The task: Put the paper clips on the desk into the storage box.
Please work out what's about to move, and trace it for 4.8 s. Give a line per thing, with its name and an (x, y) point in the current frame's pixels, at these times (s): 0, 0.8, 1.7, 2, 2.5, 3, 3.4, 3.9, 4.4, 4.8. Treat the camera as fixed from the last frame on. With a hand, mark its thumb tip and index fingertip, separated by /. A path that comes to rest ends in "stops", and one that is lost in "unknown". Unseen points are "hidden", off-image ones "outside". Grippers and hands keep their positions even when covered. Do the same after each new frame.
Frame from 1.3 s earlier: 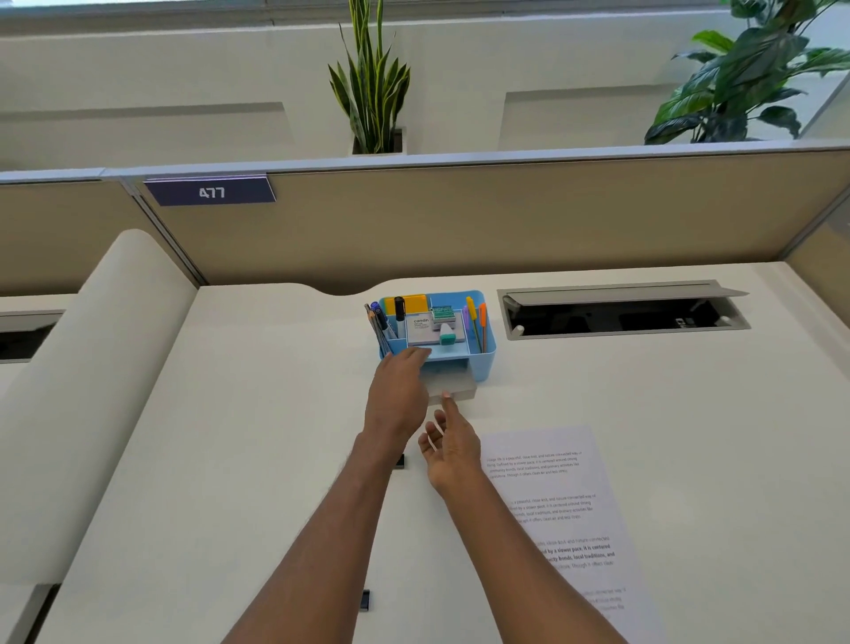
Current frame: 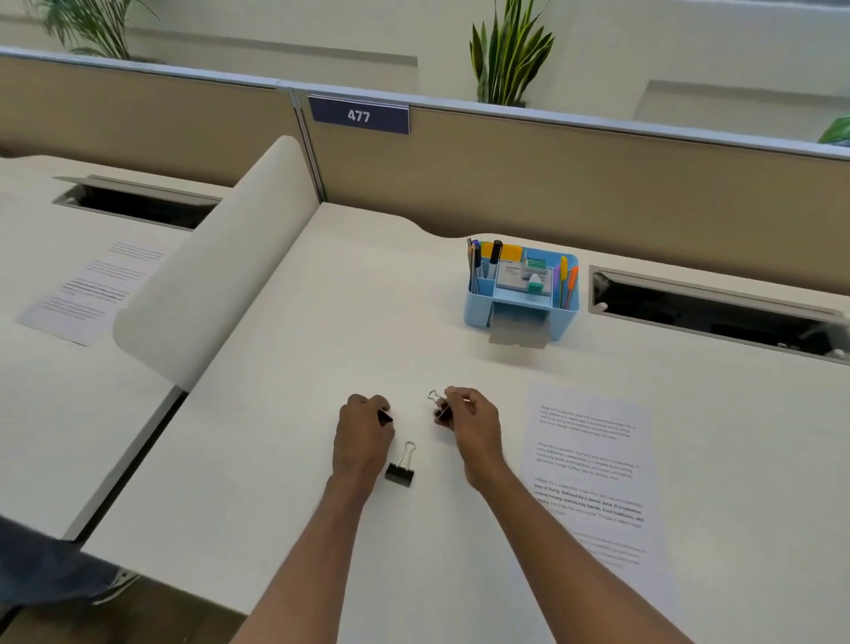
black binder clip: (442, 410) (479, 370) (534, 296) (517, 312) (517, 319) (519, 316) (523, 324) stops
black binder clip: (384, 417) (470, 369) (531, 295) (513, 314) stops
black binder clip: (400, 473) (400, 473) (400, 473) (400, 473) (400, 473) (400, 473) (400, 473) (401, 475) (418, 446) (428, 409)
black binder clip: hidden (369, 460) (369, 460) (369, 460) (369, 460) (369, 460) (369, 460) (369, 474) (370, 471) (395, 428)
left hand: (385, 425)/(388, 410) (467, 355)/(478, 358) (494, 320)/(483, 328) (498, 329)/(498, 329) (498, 332)/(498, 331) (493, 327)/(490, 333) (428, 370)/(435, 371) (385, 476)/(376, 449) (374, 473)/(378, 457) (392, 424)/(398, 409)
right hand: (449, 397)/(444, 398) (483, 356)/(483, 353) (528, 302)/(525, 290) (521, 323)/(514, 305) (519, 321)/(522, 318) (526, 331)/(525, 322) (451, 406)/(447, 385) (398, 490)/(396, 472) (419, 453)/(412, 438) (435, 416)/(432, 399)

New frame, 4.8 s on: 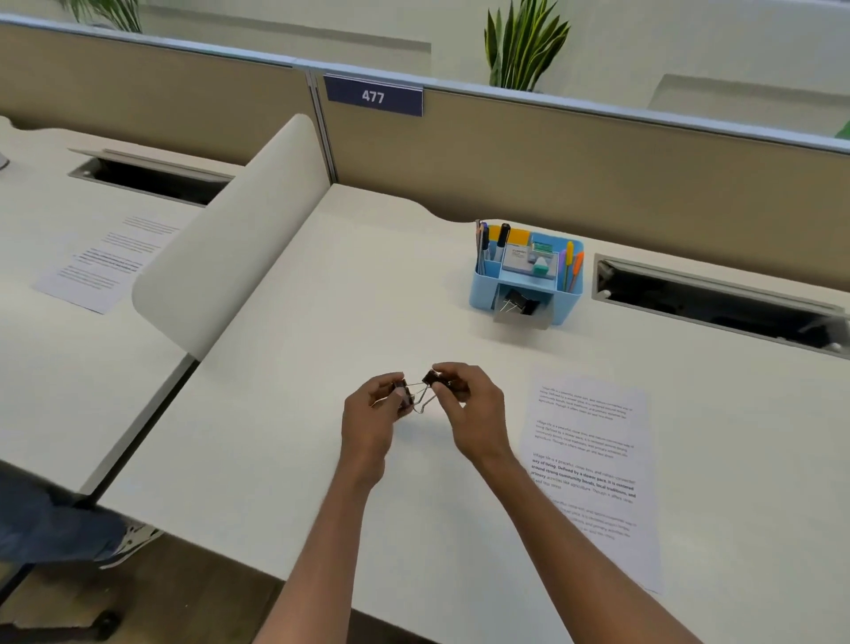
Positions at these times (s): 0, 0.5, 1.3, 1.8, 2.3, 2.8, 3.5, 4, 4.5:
black binder clip: (433, 380) (493, 337) (540, 293) (529, 301) (524, 294) (527, 300) (535, 301) hidden hidden
black binder clip: (402, 393) (470, 341) (515, 299) (508, 297) (509, 295) (510, 293) hidden hidden hidden
small translucent organizer drawer: (522, 312) (522, 312) (522, 312) (522, 312) (522, 312) (522, 312) (533, 313) (537, 301) (539, 296)
left hand: (398, 392)/(404, 379) (470, 359)/(468, 339) (500, 305)/(498, 309) (501, 309)/(498, 310) (506, 310)/(500, 311) (506, 307)/(501, 308) (514, 295)/(532, 272) (513, 294)/(526, 278) (520, 291)/(525, 280)
right hand: (440, 386)/(438, 369) (493, 344)/(496, 334) (537, 294)/(546, 286) (523, 300)/(540, 297) (531, 297)/(536, 281) (533, 303)/(539, 290) (523, 343)/(523, 334) (524, 312)/(523, 305) (526, 294)/(527, 286)

